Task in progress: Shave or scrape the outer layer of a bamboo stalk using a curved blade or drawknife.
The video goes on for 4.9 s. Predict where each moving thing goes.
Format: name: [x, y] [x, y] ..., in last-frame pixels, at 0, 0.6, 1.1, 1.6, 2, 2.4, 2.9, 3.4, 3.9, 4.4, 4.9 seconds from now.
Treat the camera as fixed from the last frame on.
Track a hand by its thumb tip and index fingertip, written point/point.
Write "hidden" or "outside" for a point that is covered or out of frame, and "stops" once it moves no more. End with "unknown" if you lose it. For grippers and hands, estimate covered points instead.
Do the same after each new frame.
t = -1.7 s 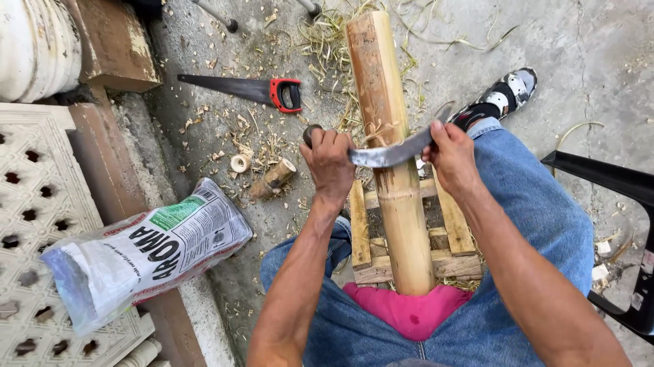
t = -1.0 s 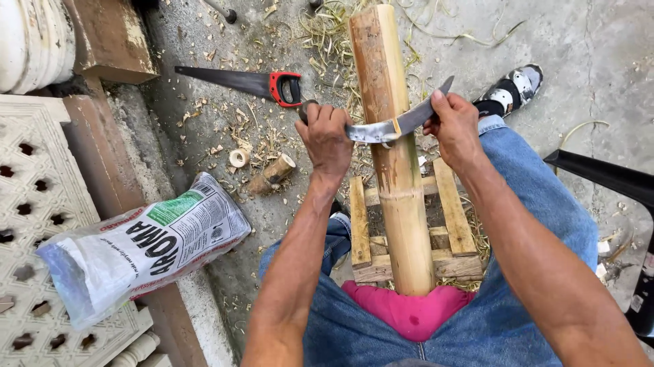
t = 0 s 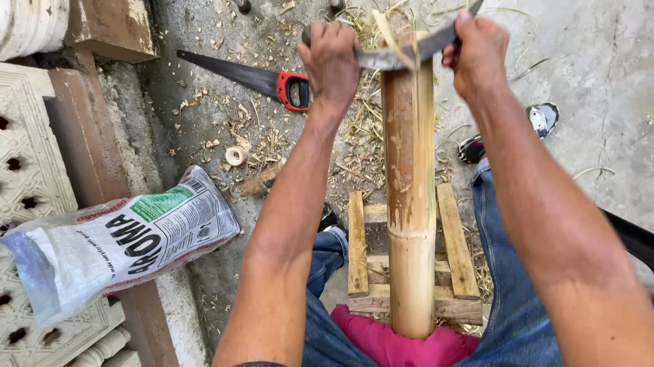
curved metal knife: [393, 59] [396, 222] [391, 92] [394, 186] [387, 112] [385, 95] [387, 215] [385, 66] [394, 241] [385, 124] [391, 182]
left hand: [358, 34]/[354, 47] [368, 192]/[360, 202] [357, 61]/[351, 78] [362, 157]/[358, 167] [356, 85]/[351, 97] [351, 76]/[350, 83] [355, 186]/[347, 200] [349, 45]/[346, 59] [360, 213]/[353, 226] [352, 103]/[348, 121] [360, 162]/[355, 175]
right hand: [463, 12]/[454, 26] [462, 201]/[450, 205] [462, 55]/[449, 65] [461, 161]/[450, 168] [458, 78]/[448, 87] [454, 46]/[444, 63] [450, 182]/[439, 191] [459, 11]/[452, 23] [451, 204]/[442, 215] [449, 71]/[443, 92] [452, 131]/[447, 149]

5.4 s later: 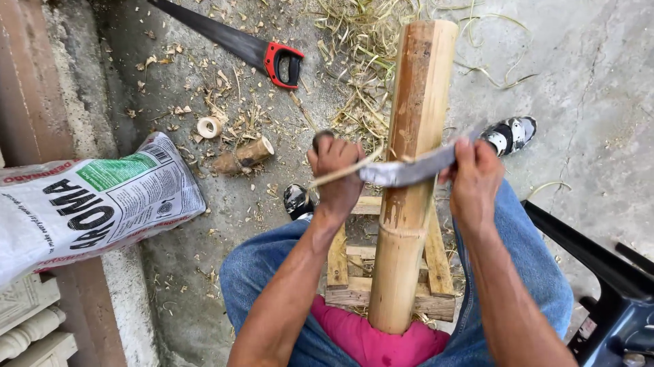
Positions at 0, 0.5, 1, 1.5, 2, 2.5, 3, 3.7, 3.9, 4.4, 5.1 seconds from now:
curved metal knife: [396, 174] [409, 35] [407, 42] [394, 172] [406, 76] [400, 138] [397, 126] [399, 182] [399, 174] [415, 19] [345, 197]
long thick bamboo stalk: [409, 188] [409, 188] [409, 188] [409, 188] [409, 188] [409, 188] [409, 188] [409, 188] [409, 188] [409, 188] [429, 206]
left hand: [366, 144]/[359, 161] [386, 12]/[376, 34] [380, 20]/[374, 36] [366, 143]/[359, 154] [377, 38]/[366, 55] [372, 101]/[365, 115] [370, 91]/[362, 104] [374, 149]/[369, 156] [372, 139]/[364, 144] outside [369, 227]/[365, 231]
right hand: [464, 138]/[451, 149] outside outside [468, 146]/[452, 152] [488, 42]/[471, 53] [472, 109]/[460, 121] [471, 102]/[457, 108] [467, 167]/[454, 172] [463, 160]/[449, 162] outside/[483, 10] [393, 241]/[455, 207]

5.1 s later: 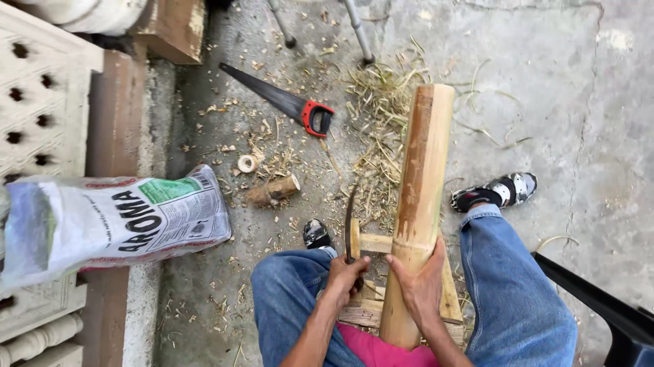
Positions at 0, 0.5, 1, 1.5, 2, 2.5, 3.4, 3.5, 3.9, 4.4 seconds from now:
curved metal knife: [348, 229] [379, 253] [387, 245] [363, 211] [403, 262] [410, 262] [406, 288] [406, 276] [406, 277] [408, 248]
left hand: [368, 258]/[365, 262] [392, 248]/[387, 249] [402, 255]/[396, 266] [361, 233]/[350, 234] [382, 256]/[377, 254] [387, 239]/[379, 246] [386, 261]/[381, 265] [385, 252]/[381, 256] [384, 252]/[382, 250] [384, 226]/[380, 234]
right hand: [387, 258]/[441, 233] [399, 234]/[446, 227] [415, 248]/[427, 236] [472, 249]/[467, 246] [484, 237]/[459, 240] [465, 240]/[457, 250] [460, 264]/[452, 274] [463, 264]/[454, 270] [461, 255]/[452, 260] [462, 237]/[455, 248]

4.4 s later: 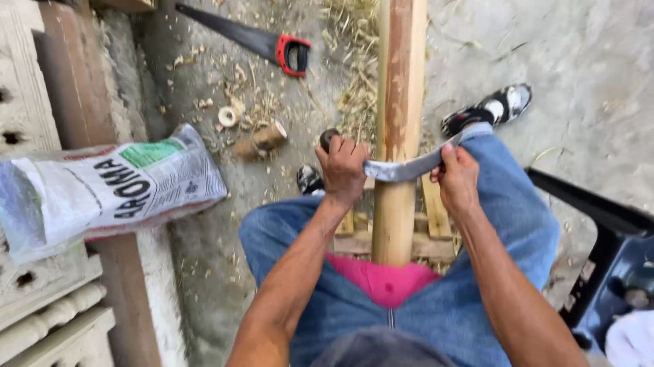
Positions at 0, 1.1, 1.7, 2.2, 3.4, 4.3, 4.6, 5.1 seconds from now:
curved metal knife: [393, 172] [389, 170] [385, 168] [384, 108] [383, 152] [386, 58] [386, 178] [384, 101]
left hand: [366, 149]/[363, 158] [362, 146]/[358, 154] [358, 144]/[355, 150] [362, 78]/[354, 92] [361, 123]/[350, 135] [356, 35]/[355, 42] [362, 141]/[354, 149] [361, 72]/[354, 85]
right hand: [447, 157]/[440, 169] [445, 146]/[435, 152] [440, 141]/[433, 150] [444, 79]/[436, 90] [440, 134]/[431, 142] [442, 28]/[435, 41] [441, 164]/[433, 172] [444, 80]/[435, 90]

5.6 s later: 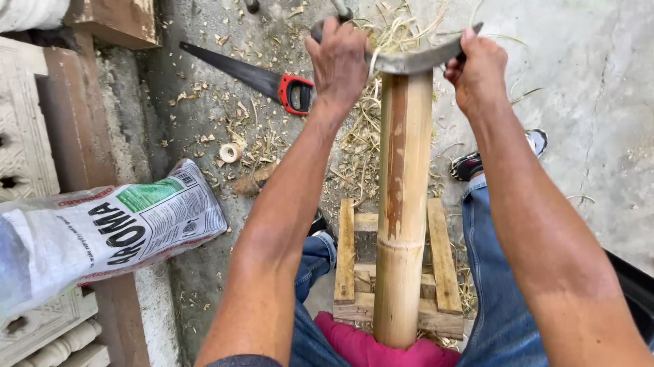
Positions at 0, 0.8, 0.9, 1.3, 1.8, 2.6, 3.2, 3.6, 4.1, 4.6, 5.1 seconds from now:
curved metal knife: [399, 64] [394, 170] [394, 149] [393, 40] [390, 246] [396, 69] [395, 254] [393, 185] [405, 54] [403, 244] [400, 197]
left hand: [359, 38]/[359, 43] [368, 138]/[358, 151] [367, 116]/[360, 128] [352, 22]/[350, 32] [360, 219]/[351, 230] [357, 58]/[359, 65] [364, 229]/[356, 241] [361, 167]/[356, 177] [371, 55]/[369, 62] [369, 220]/[363, 230] [367, 174]/[362, 185]
right hand: [471, 28]/[462, 43] [461, 147]/[451, 154] [463, 124]/[450, 131] [460, 2]/[453, 16] [452, 215]/[442, 226] [465, 10]/[465, 28] [454, 220]/[446, 231] [452, 142]/[445, 155] outside/[468, 9] [467, 214]/[458, 225] [465, 166]/[454, 173]

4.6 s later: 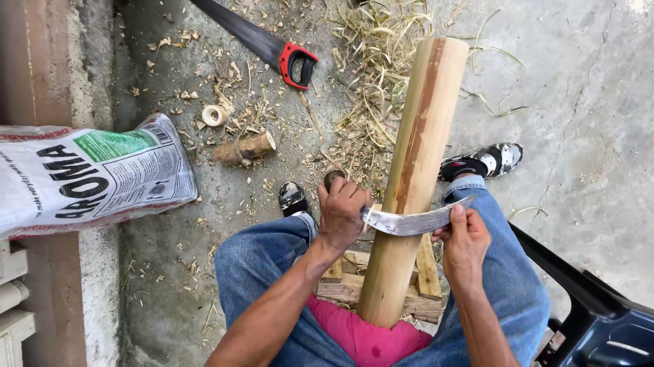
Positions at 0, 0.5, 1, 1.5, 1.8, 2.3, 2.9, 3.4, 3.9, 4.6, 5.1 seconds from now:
curved metal knife: [399, 224] [401, 181] [428, 87] [389, 81] [393, 157] [383, 162] [396, 261] [400, 237] [405, 229] stops
long thick bamboo stalk: [411, 189] [411, 189] [411, 189] [411, 189] [426, 196] [413, 205] [425, 180] stops
left hand: [372, 196]/[365, 205] [375, 153]/[367, 164] [392, 62]/[387, 65] [396, 117]/[393, 128] [407, 175]/[416, 179] [384, 178]/[384, 189] [371, 242]/[371, 241] [371, 217]/[373, 218] [378, 207]/[376, 208] [378, 197]/[373, 204] [384, 200]/[382, 206]
right hand: [459, 204]/[447, 214] [465, 160]/[453, 166] [501, 55]/[490, 68] [454, 129]/[476, 120] [389, 245]/[423, 231] [395, 250]/[411, 220] [451, 249]/[440, 256] [458, 220]/[448, 227] [462, 213]/[451, 226] [465, 208]/[451, 213] [466, 208]/[455, 215]

